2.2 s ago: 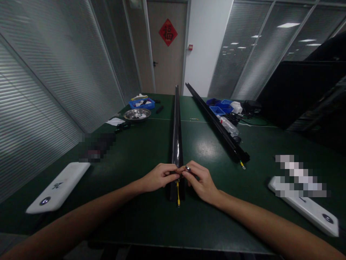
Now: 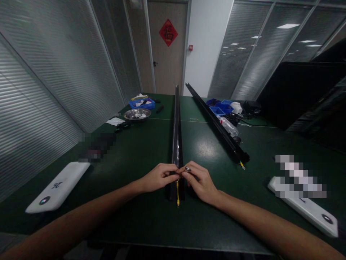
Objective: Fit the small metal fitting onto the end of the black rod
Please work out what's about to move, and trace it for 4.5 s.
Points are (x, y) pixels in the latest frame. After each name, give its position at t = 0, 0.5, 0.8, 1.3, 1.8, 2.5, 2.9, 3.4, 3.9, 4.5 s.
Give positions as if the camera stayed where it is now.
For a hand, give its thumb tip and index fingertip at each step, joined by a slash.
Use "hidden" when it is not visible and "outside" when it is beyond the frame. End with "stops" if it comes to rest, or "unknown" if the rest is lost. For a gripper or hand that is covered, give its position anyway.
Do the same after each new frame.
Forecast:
small metal socket wrench: (187, 170) (186, 170) (186, 170) (186, 169) (186, 169) (180, 156) (184, 161) (184, 161) (187, 166) (190, 166)
left hand: (180, 177)/(182, 179) (180, 176)/(181, 179) (180, 176)/(181, 180) (180, 176)/(182, 179) (180, 175)/(181, 179) (179, 168)/(179, 168) (180, 173)/(181, 173) (180, 172)/(181, 173) (181, 175)/(179, 176) (164, 153)/(163, 165)
right hand: (184, 174)/(176, 172) (184, 173)/(176, 172) (183, 175)/(176, 171) (184, 173)/(175, 171) (184, 173)/(176, 170) (191, 166)/(182, 166) (192, 165)/(185, 168) (195, 165)/(188, 169) (182, 175)/(179, 168) (189, 164)/(183, 170)

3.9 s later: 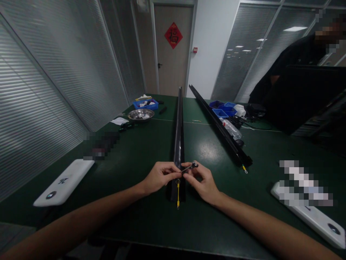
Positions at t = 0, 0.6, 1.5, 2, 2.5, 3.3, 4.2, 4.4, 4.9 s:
left hand: (183, 176)/(180, 177) (167, 153)/(165, 165) (182, 177)/(182, 176) stops
right hand: (184, 176)/(181, 169) (191, 165)/(185, 171) (186, 169)/(182, 176) (186, 169)/(183, 178) (186, 170)/(182, 179) (186, 170)/(186, 179) (185, 170)/(181, 177) stops

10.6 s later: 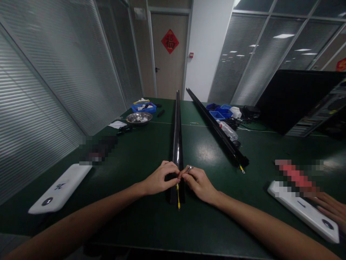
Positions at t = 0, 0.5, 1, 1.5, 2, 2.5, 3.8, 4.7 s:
right hand: (183, 174)/(177, 180) (184, 174)/(179, 173) (186, 173)/(179, 171) (186, 174)/(178, 173) (187, 173)/(179, 175) (186, 174)/(178, 173) (185, 176)/(180, 175) (187, 175)/(186, 176)

